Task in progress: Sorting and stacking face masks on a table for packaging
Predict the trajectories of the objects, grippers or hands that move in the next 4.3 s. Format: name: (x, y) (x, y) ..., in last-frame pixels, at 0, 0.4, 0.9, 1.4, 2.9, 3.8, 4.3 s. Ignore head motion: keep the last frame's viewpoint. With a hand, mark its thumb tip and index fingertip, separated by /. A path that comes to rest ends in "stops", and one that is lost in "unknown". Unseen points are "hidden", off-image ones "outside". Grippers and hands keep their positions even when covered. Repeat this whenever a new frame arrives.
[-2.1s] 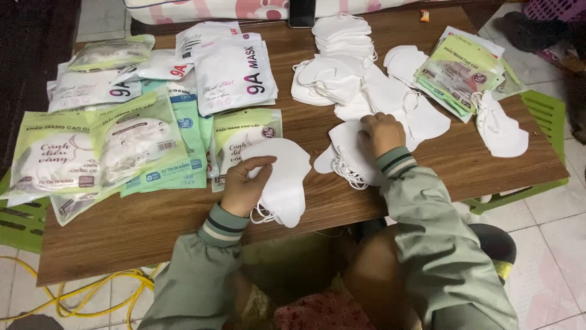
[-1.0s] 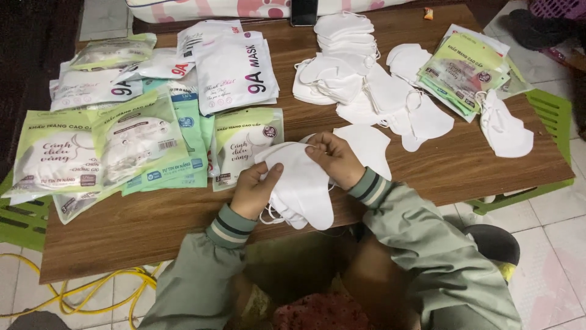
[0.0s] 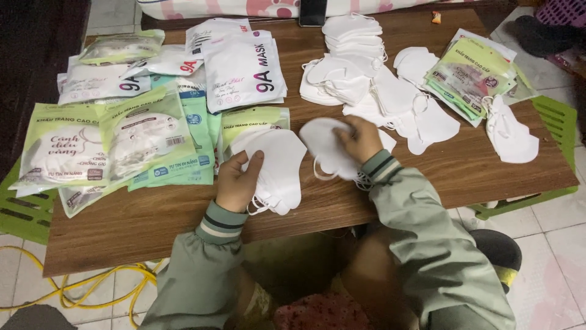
stack of white face masks: (274, 169) (273, 173) (287, 172) (282, 170) (284, 172) (320, 194) (306, 151)
white folded face mask: (330, 147) (310, 154) (291, 170) (284, 168) hidden hidden hidden
white folded face mask: (382, 143) (382, 143) (382, 143) (362, 150) (332, 173) hidden hidden
left hand: (258, 153)/(263, 156) (266, 153)/(271, 158) (272, 153)/(275, 156) (265, 147)/(270, 150) (267, 162)/(260, 157) (308, 151)/(303, 164) (255, 152)/(284, 177)
right hand: (337, 132)/(338, 122) (323, 131)/(324, 127) (301, 147)/(300, 145) (355, 149)/(369, 120) (317, 157)/(302, 137) (322, 182)/(319, 178) (325, 160)/(323, 146)

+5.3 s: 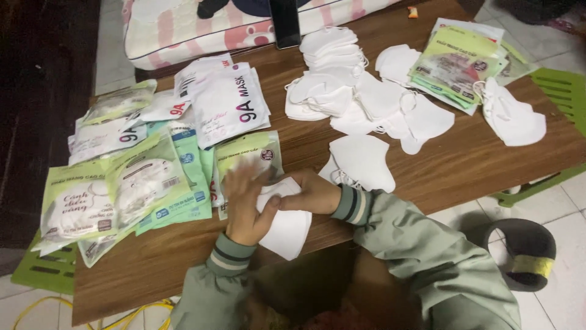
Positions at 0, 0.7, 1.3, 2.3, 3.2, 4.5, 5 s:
stack of white face masks: (285, 218) (269, 225) stops
left hand: (281, 197)/(272, 171) (241, 182)/(253, 201) (242, 183)/(253, 199) (243, 181)/(253, 205) (242, 181)/(253, 204) (243, 181)/(254, 204) (247, 180)/(258, 201)
right hand: (273, 204)/(272, 196) (277, 199)/(259, 186) (285, 195)/(273, 189) (280, 199)/(267, 184) (285, 213)/(271, 193) (276, 206)/(262, 195) (274, 206)/(262, 196)

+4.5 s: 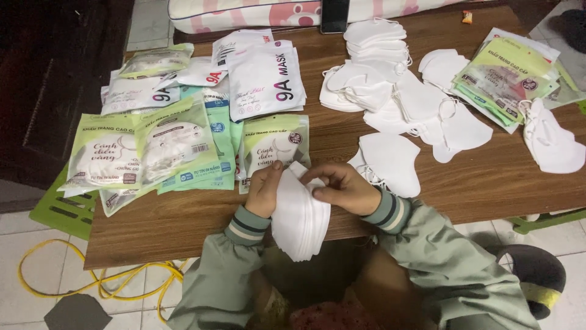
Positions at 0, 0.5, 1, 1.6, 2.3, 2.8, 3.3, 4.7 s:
stack of white face masks: (300, 211) (301, 211) (300, 210) (306, 203) (302, 161) (274, 145) stops
left hand: (275, 162)/(282, 187) (278, 162)/(285, 184) (277, 161)/(285, 184) (279, 166)/(281, 165) (303, 182)/(299, 160) (286, 164)/(271, 140) (284, 161)/(272, 142) (281, 158)/(270, 147)
right hand: (311, 193)/(298, 179) (309, 192)/(298, 180) (308, 196)/(297, 179) (309, 191)/(302, 164) (333, 159)/(335, 137) (426, 117)/(424, 110) (487, 129)/(485, 112) (465, 111)/(475, 102)

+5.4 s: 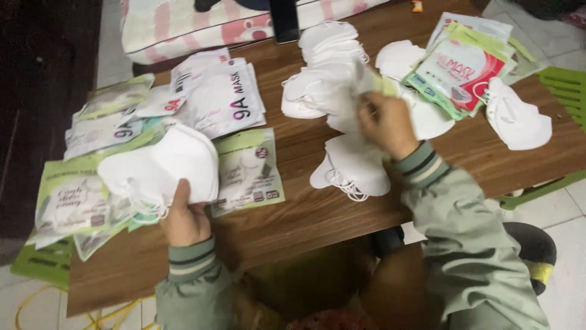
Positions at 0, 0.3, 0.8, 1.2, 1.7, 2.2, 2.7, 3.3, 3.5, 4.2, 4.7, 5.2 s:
stack of white face masks: (163, 169) (167, 175) (275, 139) (310, 131) (315, 202) (305, 238) (301, 234) (295, 184) (287, 191) (252, 207) (283, 228) (260, 200)
light green mask pouch: (374, 96) (269, 184) (264, 192) (261, 178) (258, 177) (274, 173) (271, 182) (254, 179) (249, 186) (262, 207) (285, 222) (258, 191)
left hand: (184, 176)/(169, 172) (186, 182)/(167, 175) (269, 195)/(246, 173) (321, 211)/(300, 175) (291, 201)/(287, 192) (277, 198)/(279, 200) (250, 188)/(251, 176) (279, 199)/(277, 182) (272, 197)/(270, 182) (318, 219)/(319, 205) (271, 191)/(275, 193) (213, 175)/(213, 166)
right hand: (361, 109)/(358, 100) (257, 170)/(253, 159) (275, 147)/(283, 140) (311, 134)/(318, 124) (323, 198)/(325, 175) (308, 225)/(297, 219) (311, 221)/(299, 213) (288, 178)/(292, 162) (288, 191)/(293, 182) (293, 196)/(290, 189) (295, 195)/(289, 187) (275, 188)/(274, 182)

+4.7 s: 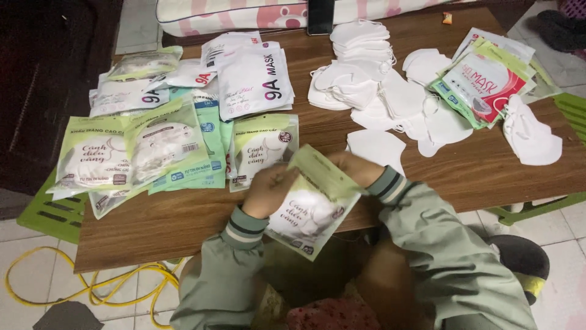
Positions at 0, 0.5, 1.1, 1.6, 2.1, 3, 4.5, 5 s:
stack of white face masks: (305, 209) (284, 180) hidden hidden hidden hidden hidden hidden
light green mask pouch: (311, 202) (286, 170) (266, 147) (260, 147) stops
white folded face mask: (377, 149) (377, 149) (377, 149) (375, 155) (360, 163) (357, 165) (302, 174) (294, 173)
left hand: (300, 171)/(302, 175) (244, 149)/(244, 141) (304, 186)/(297, 165) (276, 182)/(284, 159) (302, 179)/(296, 161) (300, 176)/(297, 164) (277, 161)/(285, 158) (278, 160)/(285, 159)
right hand: (320, 179)/(313, 171) (300, 171)/(298, 165) (321, 129)/(322, 122) (369, 152)/(381, 129) (357, 159)/(364, 138) (359, 145)/(356, 138) (351, 161)/(355, 135) (349, 145)/(348, 143)

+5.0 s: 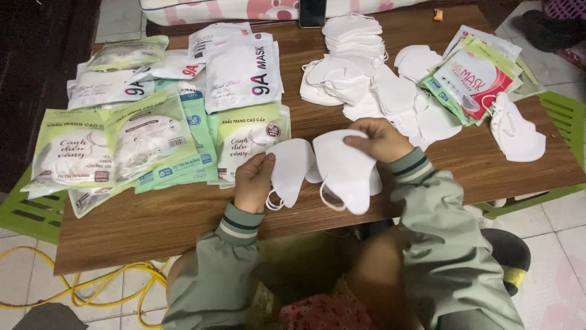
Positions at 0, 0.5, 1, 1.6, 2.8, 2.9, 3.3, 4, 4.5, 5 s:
white folded face mask: (346, 167) (310, 179) (294, 168) (292, 169) (286, 171) (283, 172) hidden hidden hidden hidden
white folded face mask: hidden (365, 150) (352, 163) (352, 163) (322, 174) (313, 176) (305, 177) (301, 175) (290, 170) (291, 171)
left hand: (271, 155)/(278, 154) (282, 157)/(289, 158) (268, 154)/(277, 153) (266, 153)/(275, 151) (271, 152)/(279, 153) (274, 153)/(282, 155) (278, 155)/(286, 156) (284, 166)/(291, 155) (276, 161)/(279, 151) (277, 162)/(281, 155)
right hand: (344, 140)/(342, 138) (308, 153)/(309, 152) (341, 144)/(342, 128) (347, 153)/(355, 133) (325, 143)/(324, 137) (317, 144)/(317, 139) (311, 145)/(311, 141) (317, 142)/(314, 137) (346, 151)/(353, 136) (345, 140)/(352, 134)

